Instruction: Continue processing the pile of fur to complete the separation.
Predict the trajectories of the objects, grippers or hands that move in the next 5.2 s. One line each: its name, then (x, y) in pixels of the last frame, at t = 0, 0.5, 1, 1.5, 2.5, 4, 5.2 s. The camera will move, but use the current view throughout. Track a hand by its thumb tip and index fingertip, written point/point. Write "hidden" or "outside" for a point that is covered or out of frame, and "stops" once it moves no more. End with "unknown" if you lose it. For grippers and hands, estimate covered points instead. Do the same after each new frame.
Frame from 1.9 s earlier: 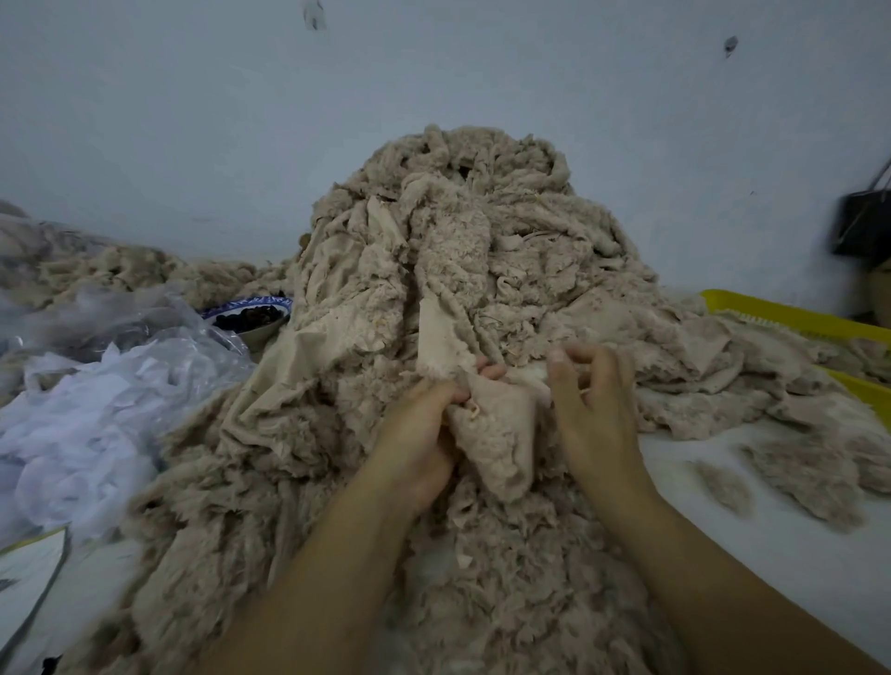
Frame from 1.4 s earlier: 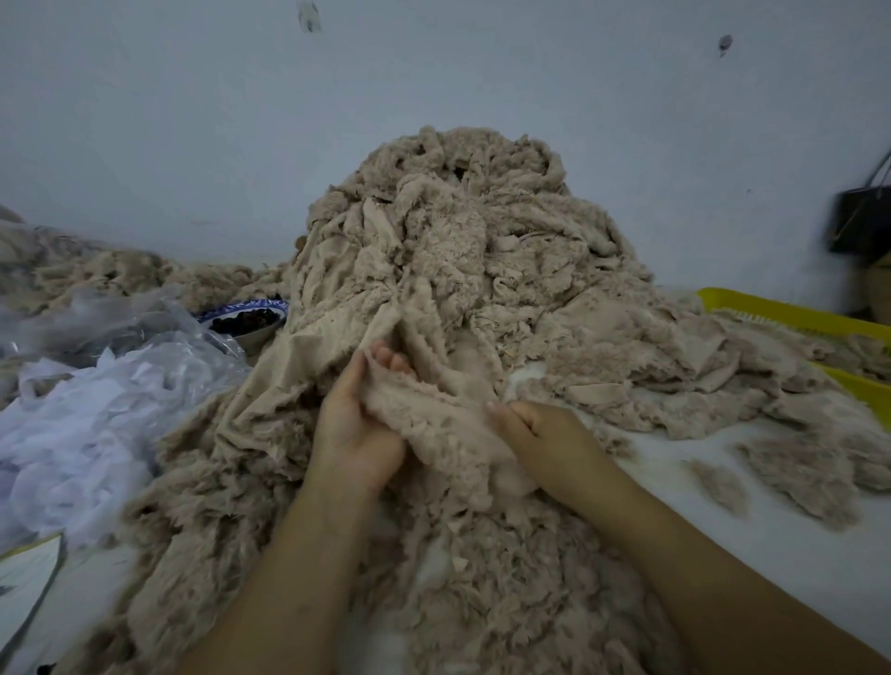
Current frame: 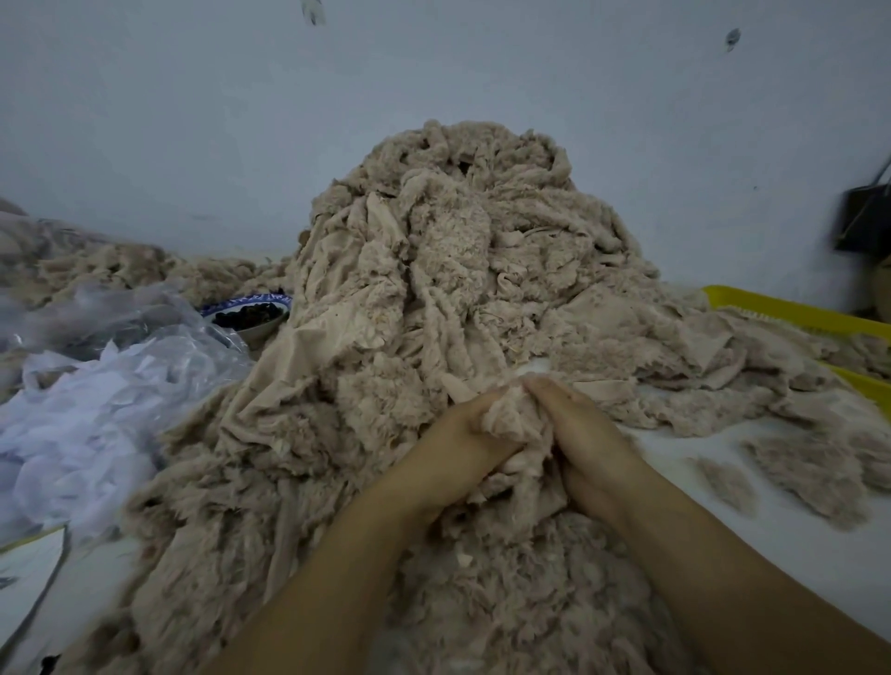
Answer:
beige fur fabric piece: (512, 443) (485, 411) (514, 441) (513, 429) (486, 390) (480, 420) (478, 405)
left hand: (534, 421)/(551, 411) (467, 360)/(504, 371) (507, 394)/(528, 396) (516, 407)/(534, 435) (453, 359)/(466, 363) (472, 408)/(464, 423) (468, 363)/(490, 371)
right hand: (518, 373)/(495, 395) (505, 371)/(489, 379) (591, 347)/(540, 366) (555, 357)/(522, 370) (499, 383)/(494, 375) (480, 444)/(496, 452) (478, 400)/(479, 393)

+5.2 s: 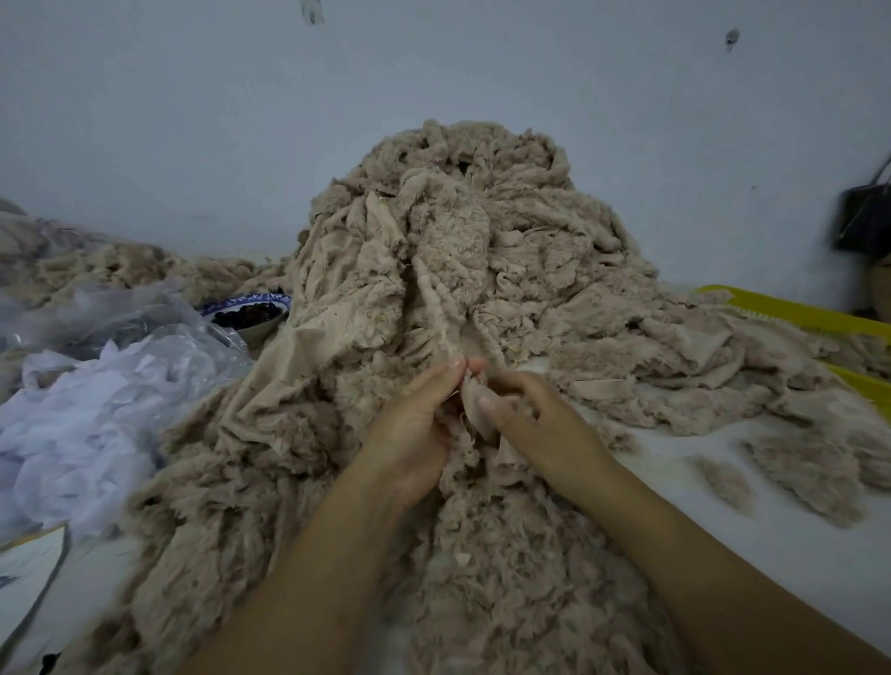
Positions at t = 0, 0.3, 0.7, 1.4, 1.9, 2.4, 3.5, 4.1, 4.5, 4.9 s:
beige fur fabric piece: (476, 401) (452, 397) (489, 369) (493, 427) (486, 423) (486, 405) (464, 386) (491, 392) (484, 381) (483, 385)
left hand: (466, 360)/(488, 367) (415, 339)/(435, 345) (379, 337)/(424, 343) (477, 356)/(500, 360) (456, 359)/(471, 380) (434, 351)/(453, 354) (427, 352)/(450, 355) (459, 354)/(481, 370) (457, 352)/(502, 363) (471, 359)/(518, 383)
right hand: (476, 396)/(477, 390) (472, 401)/(499, 441) (529, 362)/(531, 411) (495, 384)/(475, 388) (493, 381)/(476, 409) (560, 342)/(551, 395) (519, 363)/(513, 396) (531, 353)/(532, 352) (488, 402)/(516, 387) (496, 400)/(510, 406)

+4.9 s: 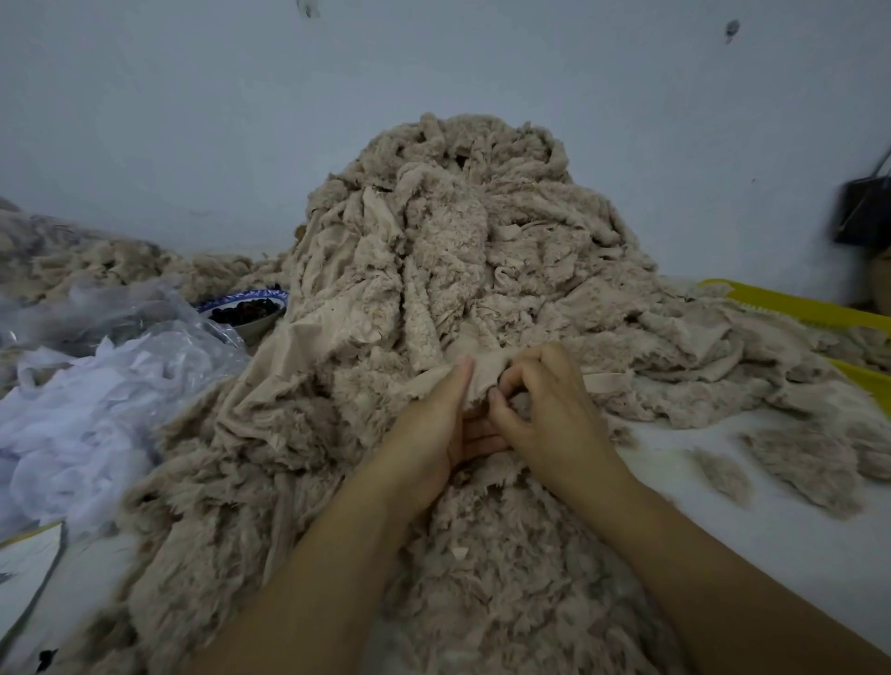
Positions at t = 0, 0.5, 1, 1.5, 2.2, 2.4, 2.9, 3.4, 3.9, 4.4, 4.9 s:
beige fur fabric piece: (480, 379) (430, 377) (462, 379) (491, 398) (482, 419) (491, 414) (483, 413) (490, 427) (450, 381) (410, 377) (439, 367)
left hand: (468, 353)/(516, 376) (356, 358)/(387, 359) (451, 356)/(466, 350) (513, 387)/(514, 392) (466, 349)/(481, 351) (502, 374)/(507, 366) (469, 353)/(489, 368) (522, 394)/(526, 398) (441, 338)/(476, 348) (385, 338)/(409, 336) (411, 328)/(462, 336)
right hand: (494, 394)/(507, 400) (498, 393)/(515, 404) (475, 389)/(491, 437) (517, 356)/(524, 397) (512, 350)/(496, 395) (527, 346)/(498, 385) (531, 337)/(489, 367) (529, 345)/(502, 383) (450, 417)/(469, 435) (513, 400)/(538, 405) (511, 363)/(495, 405)

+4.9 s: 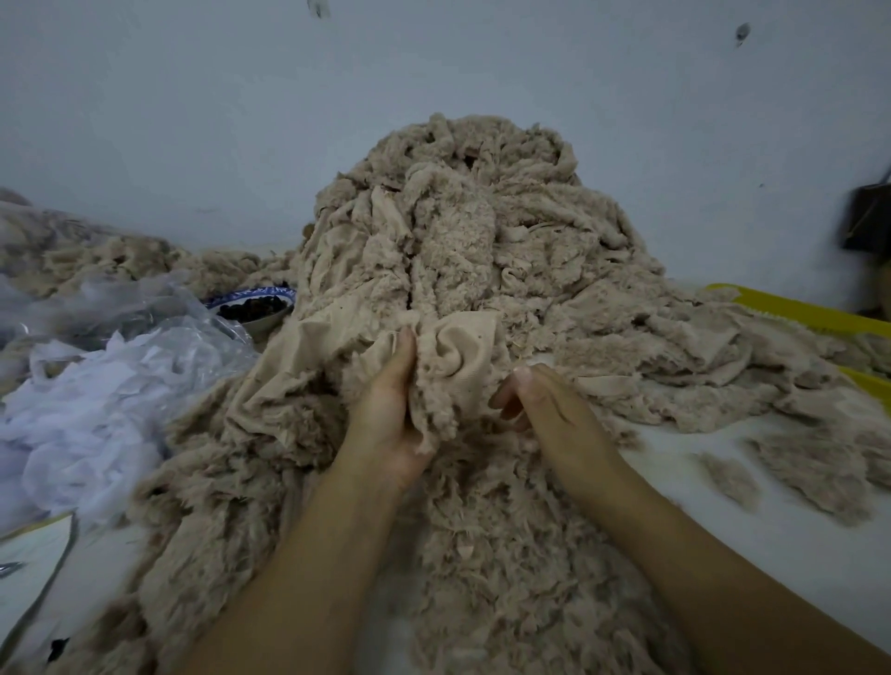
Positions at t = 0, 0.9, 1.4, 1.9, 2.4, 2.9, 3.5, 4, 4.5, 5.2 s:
beige fur fabric piece: (448, 369) (455, 364) (463, 374) (594, 292) (761, 357) stops
beige fur fabric piece: hidden hidden hidden hidden (385, 389) (392, 384) (496, 411) (512, 409) (525, 440) (432, 432)
long beige fur fabric sheet: hidden hidden hidden hidden (348, 329) (350, 328) (395, 340) (392, 338) (388, 342) (370, 338)
left hand: (421, 329)/(472, 338) (396, 346)/(409, 353) (420, 315)/(501, 340) (436, 336)/(476, 348) (460, 421)/(462, 424) (403, 393)/(393, 387) (538, 413)/(542, 407) (469, 344)/(483, 391) (542, 423)/(513, 449) (394, 359)/(406, 369)
right hand: (521, 366)/(503, 407) (519, 353)/(508, 406) (439, 427)/(465, 346) (600, 308)/(579, 308) (492, 408)/(482, 422) (491, 417)/(476, 426) (524, 387)/(528, 404) (525, 378)/(516, 395) (508, 364)/(496, 373) (433, 463)/(480, 483)

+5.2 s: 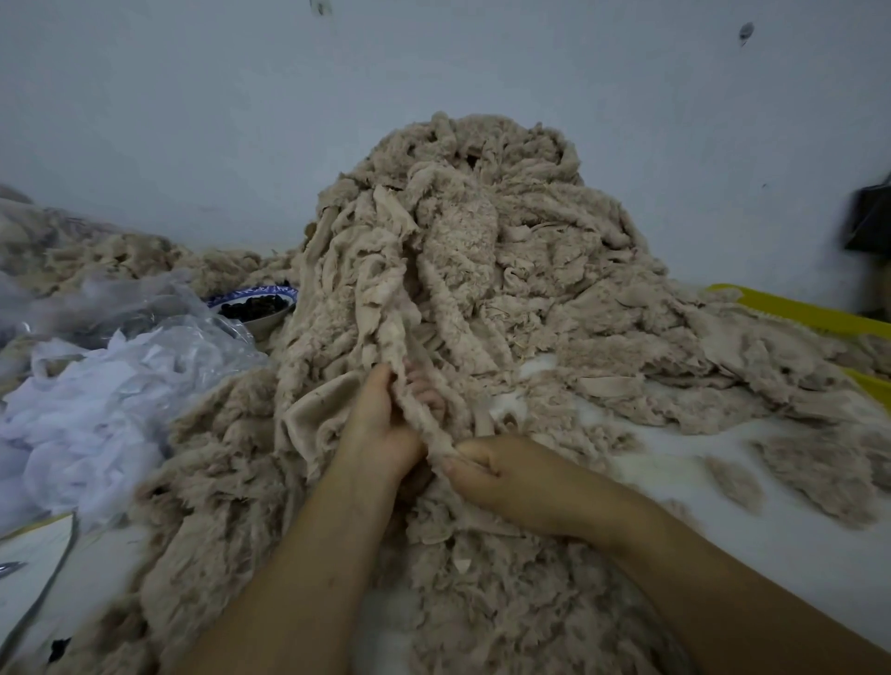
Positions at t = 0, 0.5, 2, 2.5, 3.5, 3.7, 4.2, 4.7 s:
beige fur fabric piece: (434, 431) (527, 410) (500, 427) (487, 426) (522, 414) (496, 417) (477, 416) (482, 420)
left hand: (396, 358)/(409, 368) (508, 383)/(504, 419) (444, 335)/(474, 355) (431, 345)/(459, 353) (503, 367)/(511, 370) (463, 347)/(485, 356) (455, 341)/(478, 365) (460, 341)/(487, 368)
right hand: (435, 462)/(483, 483) (549, 355)/(500, 390) (531, 357)/(518, 373) (480, 400)/(482, 374) (552, 331)/(515, 354) (530, 355)/(503, 369) (551, 344)/(549, 385) (520, 359)/(506, 389)

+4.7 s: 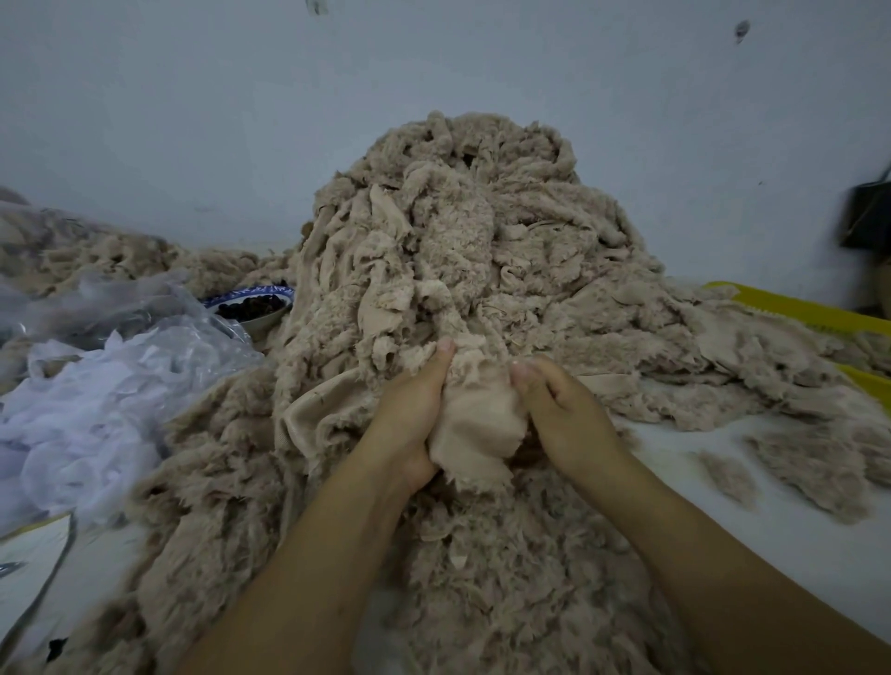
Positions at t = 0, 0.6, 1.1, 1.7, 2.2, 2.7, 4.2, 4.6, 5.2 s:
beige fur fabric piece: (477, 418) (493, 443) (563, 362) (685, 336) stops
long beige fur fabric sheet: (377, 340) (377, 340) (377, 340) (407, 328) (446, 341) (457, 350) (483, 345) (473, 358) (474, 359)
left hand: (455, 339)/(483, 366) (480, 328)/(528, 383) (414, 338)/(423, 370) (425, 347)/(425, 347) (536, 399)/(526, 433) (500, 369)/(508, 405) (427, 380)/(442, 367) (494, 396)/(488, 397) (400, 375)/(403, 340)
right hand: (515, 357)/(502, 387) (483, 399)/(469, 373) (615, 317)/(568, 323) (481, 390)/(475, 405) (504, 373)/(497, 390) (512, 386)/(480, 384) (567, 358)/(560, 357) (522, 367)/(487, 377) (577, 350)/(556, 351)

